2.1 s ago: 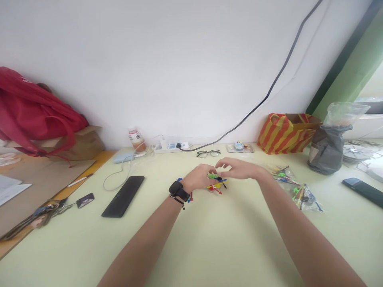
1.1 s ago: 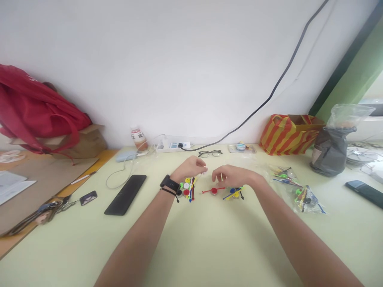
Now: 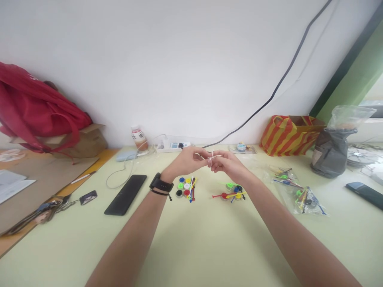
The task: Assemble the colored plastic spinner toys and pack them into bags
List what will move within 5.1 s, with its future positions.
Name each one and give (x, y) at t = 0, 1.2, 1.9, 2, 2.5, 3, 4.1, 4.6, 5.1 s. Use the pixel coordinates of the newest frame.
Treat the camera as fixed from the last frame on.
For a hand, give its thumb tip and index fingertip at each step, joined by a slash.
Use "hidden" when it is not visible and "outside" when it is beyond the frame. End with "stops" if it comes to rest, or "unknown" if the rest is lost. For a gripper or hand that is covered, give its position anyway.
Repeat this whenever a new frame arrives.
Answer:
white spinner base: (210, 160) (200, 182) stops
white spinner arrow: (212, 157) (211, 186) stops
green spinner base: (230, 186) (228, 174) (212, 170) (209, 173) (208, 178) (206, 183) stops
green spinner arrow: (230, 186) (228, 174) (215, 168) (214, 173) (213, 178) hidden hidden (217, 182) (217, 182)
red spinner base: (224, 195) (224, 195) (224, 195) (224, 195) (224, 195) (220, 187) (200, 189) stops
red spinner arrow: (222, 195) (222, 195) (222, 195) (222, 195) (222, 195) (218, 188) (220, 181) stops
blue spinner base: (237, 191) (237, 191) (237, 191) (237, 191) (237, 191) (237, 191) (237, 191) (229, 177) (222, 166)
blue spinner arrow: (236, 193) (236, 193) (236, 193) (236, 193) (236, 193) (236, 193) (236, 193) (236, 193) (226, 173)
left hand: (213, 162)/(213, 161) (206, 176)/(207, 172) (212, 175)/(211, 173) (210, 173)/(210, 173) (210, 178)/(209, 179) (210, 178)/(211, 176) (199, 194)/(203, 190) (202, 192)/(201, 184) (205, 182)/(204, 177)
right hand: (212, 162)/(212, 160) (231, 177)/(228, 176) (215, 171)/(213, 170) (213, 178)/(213, 175) (218, 182)/(215, 181) (223, 191)/(222, 190) (213, 180)/(211, 179) (217, 179)/(217, 179) (241, 191)/(239, 190)

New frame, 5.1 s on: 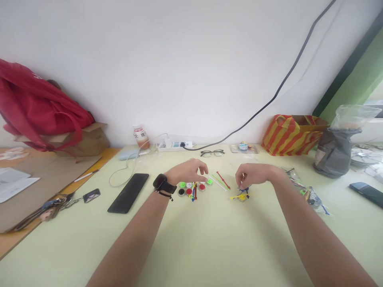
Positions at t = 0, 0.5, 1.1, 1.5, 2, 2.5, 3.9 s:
blue spinner base: (229, 168) (220, 155) (217, 156) (214, 163) (213, 190) (210, 187) (210, 187)
blue spinner arrow: (233, 174) (223, 157) (217, 155) (215, 161) (221, 183) (217, 182) (217, 182)
yellow spinner base: (242, 197) (242, 197) (242, 197) (242, 197) (242, 197) (241, 196) (209, 192)
yellow spinner arrow: (239, 197) (239, 197) (239, 197) (239, 197) (239, 197) (239, 194) (219, 178)
left hand: (208, 182)/(207, 176) (219, 162)/(213, 154) (219, 157)/(218, 155) (215, 168)/(216, 167) (215, 197)/(216, 194) (205, 192)/(209, 180) (209, 199)/(212, 194)
right hand: (244, 190)/(242, 190) (222, 155)/(223, 158) (218, 155)/(217, 157) (216, 165)/(213, 164) (222, 180)/(218, 179) (247, 201)/(243, 195) (220, 178)/(217, 176)

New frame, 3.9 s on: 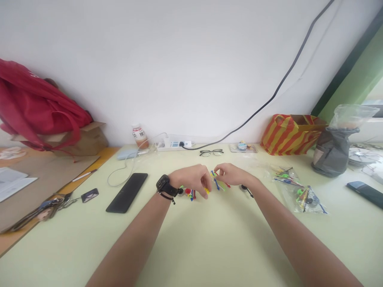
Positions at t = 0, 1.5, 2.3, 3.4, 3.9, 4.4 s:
red spinner arrow: (223, 180) (223, 180) (223, 180) (220, 195) (215, 196) hidden
blue spinner arrow: (215, 181) (215, 181) (215, 181) hidden (212, 194) (210, 195)
black spinner base: (244, 187) (218, 162) (212, 198) (207, 193) stops
black spinner arrow: (248, 192) (220, 162) (218, 174) hidden hidden hidden
left hand: (207, 198)/(210, 193) (223, 170)/(220, 166) (211, 204)/(212, 200) (211, 188)/(211, 181) (198, 177)/(198, 174) (200, 176)/(201, 172)
right hand: (219, 178)/(215, 175) (222, 168)/(222, 167) (220, 177)/(216, 173) (214, 189)/(214, 183) (213, 190)/(208, 181) (211, 188)/(209, 182)

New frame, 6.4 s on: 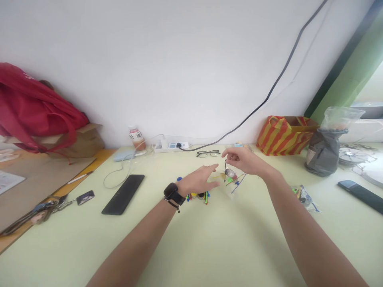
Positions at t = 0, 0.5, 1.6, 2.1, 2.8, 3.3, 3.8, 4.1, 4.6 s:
clear plastic bag: (232, 175) (235, 174) hidden hidden (247, 163) stops
yellow spinner base: hidden (224, 178) hidden (216, 178) (204, 163) (214, 161) (216, 165) (214, 182) (212, 183)
yellow spinner arrow: hidden hidden hidden hidden (203, 163) (213, 162) (216, 167) (223, 179) (226, 187)
white spinner base: hidden hidden (239, 169) (239, 170) (224, 183) (233, 186) (233, 186) (233, 186) (234, 181)
white spinner arrow: hidden hidden (239, 169) (236, 169) (221, 182) (235, 187) (235, 187) (234, 183) (234, 178)
black spinner arrow: (226, 167) hidden (237, 195) stops
blue spinner with arrow: (237, 183) (240, 182) (255, 204) stops
left hand: (221, 184)/(220, 167) (228, 184)/(227, 179) (230, 191)/(228, 192) (225, 180)/(223, 179) (206, 158)/(206, 160) (216, 164)/(214, 163) (220, 176)/(215, 178) (216, 186)/(218, 184) (215, 186)/(217, 178)
right hand: (228, 162)/(224, 161) (235, 165)/(241, 168) unknown

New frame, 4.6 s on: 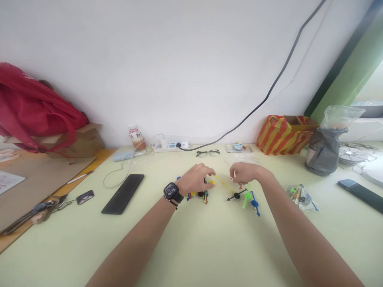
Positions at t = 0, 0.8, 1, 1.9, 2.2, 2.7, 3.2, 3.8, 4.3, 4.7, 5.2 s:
white spinner base: (233, 180) (218, 167) (216, 178) (218, 182) stops
white spinner arrow: (233, 177) (221, 163) (226, 167) (229, 177) (231, 182) stops
black spinner base: (236, 195) (236, 195) (236, 195) (222, 170) (217, 166) (218, 183) (215, 192) (215, 192) (214, 189) (211, 188) (211, 188)
black spinner arrow: (236, 195) (236, 195) (236, 195) (224, 175) (218, 170) (224, 169) (227, 184) stops
green spinner base: (248, 197) (248, 197) (248, 197) (248, 197) (248, 197) (248, 197) (248, 197) (243, 196) (238, 182) (228, 168) (222, 174)
green spinner arrow: (246, 199) (246, 199) (246, 199) (246, 199) (246, 199) (246, 199) (246, 199) (240, 198) (238, 181) (230, 167) (225, 162)
left hand: (215, 186)/(216, 178) (221, 176)/(217, 178) (223, 182)/(221, 182) (221, 174)/(220, 171) (220, 169)/(223, 169) (222, 188)/(221, 187) (206, 177)/(206, 177) (199, 177)/(198, 179) (218, 195)/(214, 186) (222, 182)/(222, 171) (224, 178)/(222, 178)
right hand: (235, 185)/(234, 180) (221, 169)/(222, 170) (227, 170)/(225, 169) (222, 175)/(224, 174) (218, 169)/(219, 167) (225, 174)/(220, 170) (249, 201)/(243, 192) (250, 198)/(246, 195) (241, 186)/(240, 182) (232, 172)/(231, 169) (226, 167)/(224, 168)

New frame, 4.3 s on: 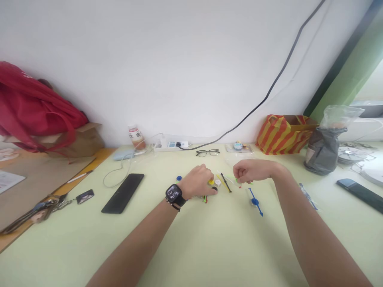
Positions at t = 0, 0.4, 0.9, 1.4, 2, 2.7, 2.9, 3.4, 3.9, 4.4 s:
green spinner base: (238, 181) (228, 167) (222, 173) (221, 191) (219, 187) stops
green spinner arrow: (238, 180) (229, 166) (225, 161) (231, 176) (230, 182) stops
red spinner base: (241, 179) (241, 179) (241, 179) (241, 179) (244, 176) (217, 158) (215, 160) (216, 163) (223, 193) (214, 199)
red spinner arrow: (241, 182) (241, 182) (241, 182) (241, 182) (247, 180) (221, 160) (218, 161) (218, 163) (230, 175) (233, 186)
left hand: (218, 195)/(214, 186) (221, 181)/(222, 171) (224, 177)/(222, 177) (223, 195)/(225, 194) (221, 183)/(225, 178) (217, 163)/(222, 159) (217, 163)/(222, 159) (216, 168)/(218, 169) (224, 198)/(226, 197) (218, 201)/(214, 192)
right hand: (241, 185)/(240, 181) (232, 171)/(231, 168) (226, 167)/(224, 167) (232, 175)/(232, 172) (243, 180)/(244, 177) (218, 159)/(217, 157) (219, 163)/(214, 161) (218, 165)/(217, 163) (226, 175)/(223, 171) (221, 186)/(220, 183)

